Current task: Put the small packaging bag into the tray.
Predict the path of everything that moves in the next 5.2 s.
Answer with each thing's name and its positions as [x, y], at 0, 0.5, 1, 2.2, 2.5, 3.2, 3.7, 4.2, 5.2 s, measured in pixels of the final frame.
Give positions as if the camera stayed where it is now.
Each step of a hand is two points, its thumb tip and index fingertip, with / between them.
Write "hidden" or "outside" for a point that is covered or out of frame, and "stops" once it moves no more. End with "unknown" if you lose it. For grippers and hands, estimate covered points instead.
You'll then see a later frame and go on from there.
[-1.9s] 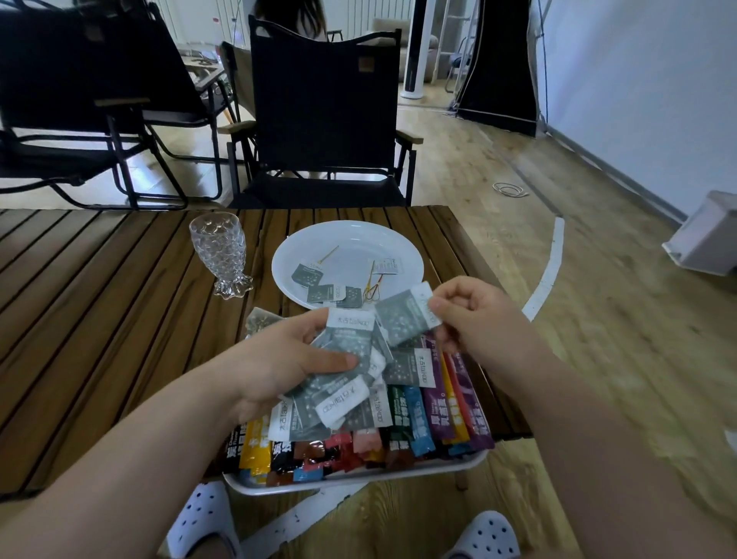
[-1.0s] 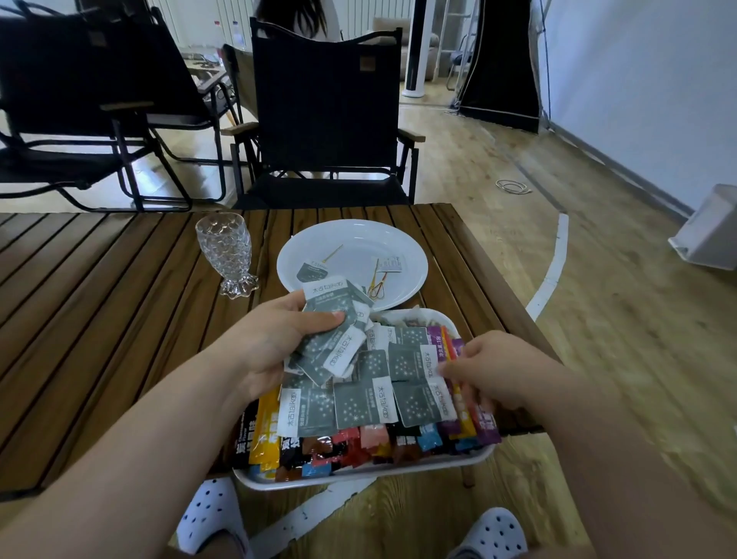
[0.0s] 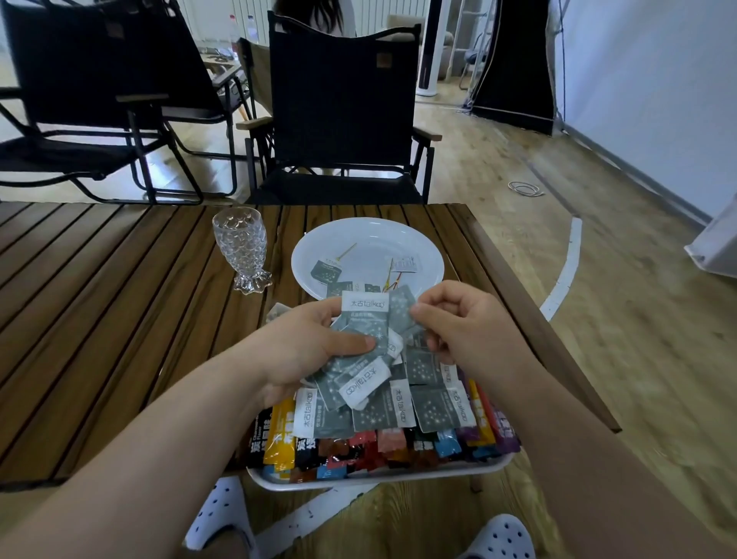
bunch of grey-green sachets: [357, 353] [313, 300] [329, 320] [332, 329] [343, 354] [314, 334] [304, 319] [349, 325] [352, 338]
grey-green sugar sachet: [402, 309] [377, 336] [381, 342] [381, 342] hidden hidden hidden hidden hidden
grey-green sugar sachet: hidden hidden hidden hidden hidden [394, 324] [372, 371] [373, 380] [373, 380]
left hand: [373, 346]/[385, 317] [326, 289]/[331, 274] [345, 307]/[348, 287] [350, 321]/[354, 301] [359, 351]/[373, 322] [326, 330]/[331, 313] [319, 305]/[332, 306] [360, 309]/[365, 301] [369, 342]/[378, 311]
right hand: [411, 306]/[414, 317] [398, 332]/[401, 333] [385, 301]/[388, 324] [440, 323]/[448, 317] [391, 300]/[389, 313] [421, 327]/[417, 328] [391, 341]/[416, 367] [377, 321]/[380, 332] [418, 292]/[415, 298]

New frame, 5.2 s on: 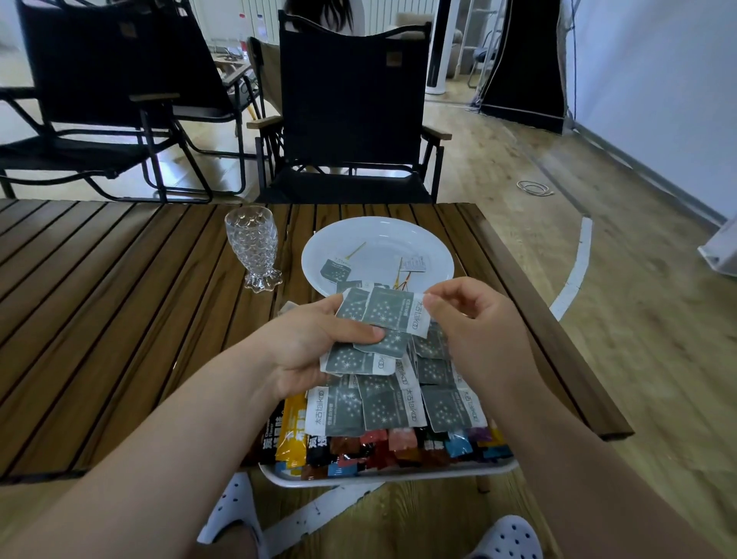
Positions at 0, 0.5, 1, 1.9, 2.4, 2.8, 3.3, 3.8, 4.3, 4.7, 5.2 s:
bunch of grey-green sachets: [364, 338] [345, 321] [355, 338] [350, 328] [341, 315] [348, 335] [329, 322] [337, 352] [278, 292] [300, 319] [279, 310]
grey-green sugar sachet: [397, 311] [442, 353] [430, 355] [430, 355] [430, 355] [430, 355] [430, 355] hidden hidden hidden hidden
grey-green sugar sachet: hidden hidden hidden [396, 368] [386, 372] [380, 377] stops
grey-green sugar sachet: hidden hidden hidden hidden hidden [409, 355] [456, 402] [439, 406] stops
grey-green sugar sachet: hidden hidden hidden hidden hidden hidden hidden [371, 333] [349, 322] [339, 351] hidden
grey-green sugar sachet: hidden hidden hidden hidden hidden hidden hidden hidden hidden [312, 314] [319, 352]
left hand: [382, 342]/[390, 311] [356, 327]/[368, 300] [371, 345]/[385, 311] [366, 321]/[372, 300] [350, 309]/[355, 290] [368, 331]/[378, 307] [338, 311]/[353, 298] [366, 342]/[378, 318] [284, 277]/[291, 265] [321, 314]/[324, 291] [288, 283]/[296, 276]
right hand: [431, 292]/[428, 298] [460, 339]/[459, 346] [407, 303]/[410, 321] [414, 369]/[413, 355] [403, 357]/[431, 376] [429, 356]/[430, 356] [468, 390]/[484, 403] [384, 314]/[391, 331] [370, 297]/[359, 304] [369, 273]/[359, 295] [357, 318]/[354, 328]

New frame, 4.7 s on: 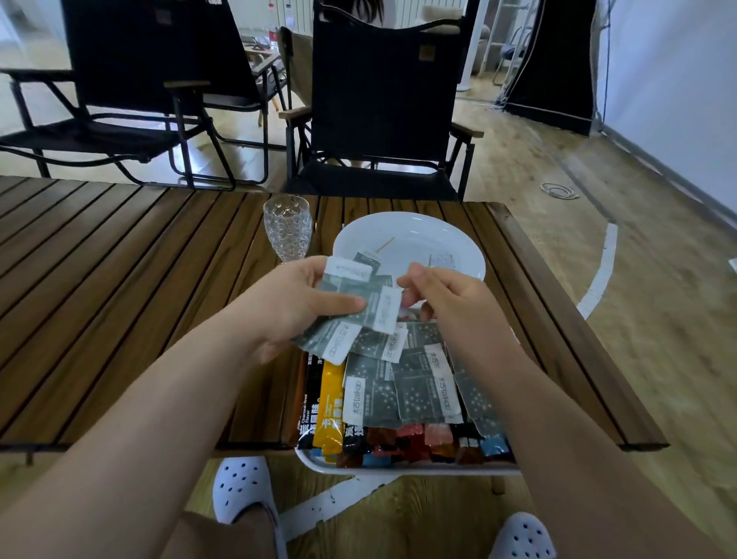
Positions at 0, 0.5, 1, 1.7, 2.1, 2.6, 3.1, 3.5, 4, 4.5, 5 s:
bunch of grey-green sachets: [341, 309] [319, 299] [355, 334] hidden hidden hidden hidden hidden hidden hidden hidden
grey-green sugar sachet: [374, 303] [380, 338] [370, 355] stops
grey-green sugar sachet: hidden hidden [376, 309] [401, 347] [391, 367] [372, 393] [370, 380] [373, 404] stops
grey-green sugar sachet: hidden hidden hidden [319, 310] [324, 307] [323, 278] [329, 284] [365, 305] [419, 315] [422, 342] [417, 344]
left hand: [363, 305]/[365, 283] [330, 273]/[336, 266] [374, 322]/[374, 299] [330, 299]/[344, 280] [339, 305]/[346, 275] [319, 287]/[327, 255] [333, 284]/[333, 262] [365, 300]/[364, 280] [383, 307]/[388, 300] [377, 298]/[388, 293] [401, 367]/[416, 332]
right hand: [412, 267]/[399, 288] [397, 311]/[395, 321] [405, 285]/[397, 300] [416, 321]/[418, 329] [391, 333]/[383, 346] [362, 362]/[390, 356] [382, 363]/[390, 371] [420, 299]/[413, 314] [443, 305]/[443, 312] [448, 312]/[456, 320] [458, 341]/[453, 329]

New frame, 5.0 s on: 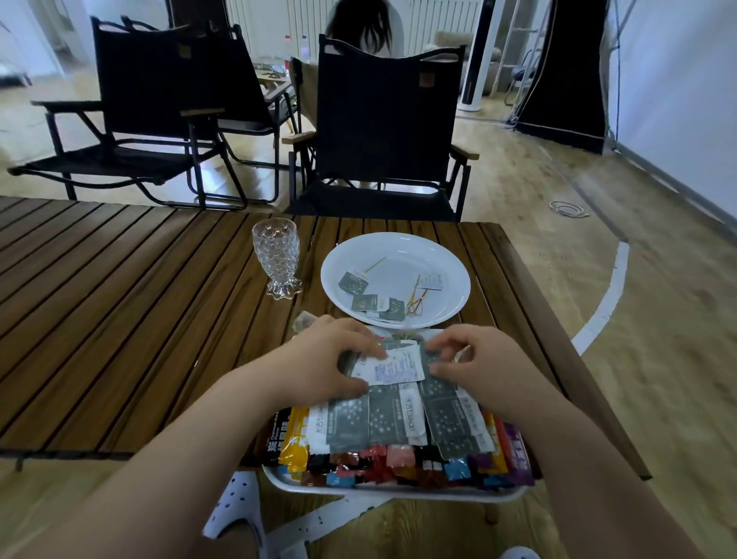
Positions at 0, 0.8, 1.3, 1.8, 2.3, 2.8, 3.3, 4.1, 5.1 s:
grey-green sugar sachet: [390, 364] [398, 348] [398, 364] [398, 364] [398, 364] hidden hidden hidden hidden
grey-green sugar sachet: [391, 309] [391, 309] [391, 309] [394, 306] [398, 295] [382, 348] [379, 332] [402, 331] [399, 414]
grey-green sugar sachet: [370, 303] [370, 303] [370, 303] [379, 299] [367, 291] [344, 338] [338, 334] [339, 330] [327, 330]
left hand: [371, 387]/[389, 352] [380, 329]/[382, 339] [371, 291]/[378, 283] [383, 311]/[376, 296] [386, 310]/[388, 301] [368, 358]/[373, 344] [364, 337]/[370, 323] [366, 334]/[371, 323] [339, 323]/[352, 318]
right hand: [429, 363]/[424, 350] [417, 338]/[422, 356] [438, 324]/[440, 337] [433, 321]/[432, 329] [428, 296]/[432, 285] [390, 340]/[405, 346] [410, 324]/[409, 325] [431, 324]/[429, 329] [404, 388]/[408, 400]

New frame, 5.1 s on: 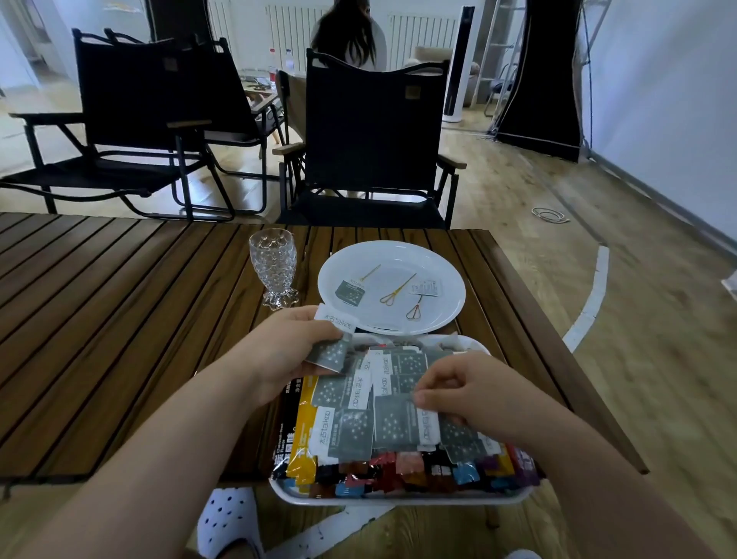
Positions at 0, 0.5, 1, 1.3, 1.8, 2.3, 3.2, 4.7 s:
grey-green sugar sachet: [330, 339] [381, 335] [437, 365] stops
grey-green sugar sachet: [349, 293] [349, 293] [349, 293] [349, 293] [360, 294] [379, 317] [427, 273] [379, 245]
white-backed sugar sachet: [424, 287] [424, 287] [424, 287] [424, 287] [424, 287] [424, 287] [427, 289] [386, 274]
thin orange stirrer stick: [397, 289] [397, 289] [397, 289] [397, 289] [397, 289] [397, 289] hidden [373, 315]
left hand: [343, 332]/[355, 326] [379, 332]/[382, 325] [353, 311]/[370, 322] [354, 302]/[365, 302] [348, 291]/[344, 281] [389, 324]/[377, 314] [428, 283]/[417, 275] [395, 260]/[392, 250]
right hand: [410, 394]/[414, 406] [405, 346]/[405, 358] [452, 357]/[456, 362] [456, 330]/[458, 326] [444, 318]/[441, 313] [453, 321]/[450, 318] [472, 319]/[470, 319] [464, 314]/[463, 293]

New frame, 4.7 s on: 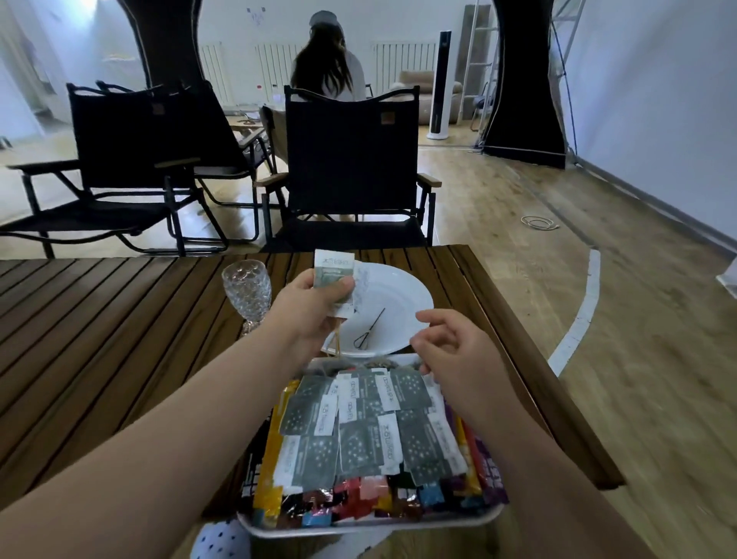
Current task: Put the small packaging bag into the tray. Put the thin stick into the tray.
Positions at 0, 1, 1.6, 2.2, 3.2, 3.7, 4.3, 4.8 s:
grey-green sugar sachet: [333, 272] [313, 346] [371, 385] [431, 444] [429, 451] stops
white-backed sugar sachet: [343, 300] [318, 369] [336, 409] [350, 369] [362, 369] [360, 407] stops
thin orange stirrer stick: [336, 340] hidden hidden [277, 427] [299, 401] [309, 389] [338, 380] [399, 324]
left hand: [352, 285]/[351, 275] [320, 354]/[334, 352] [367, 401]/[369, 387] [345, 365]/[359, 366] [347, 370]/[348, 362] [293, 350]/[306, 314] [301, 346]/[315, 294] [372, 327]/[338, 295]
right hand: [418, 335]/[416, 313] [425, 389]/[435, 393] [372, 371]/[379, 383] [437, 436]/[446, 429] [378, 345]/[377, 358] [359, 368]/[370, 382] [348, 394]/[345, 390] [434, 341]/[434, 344]

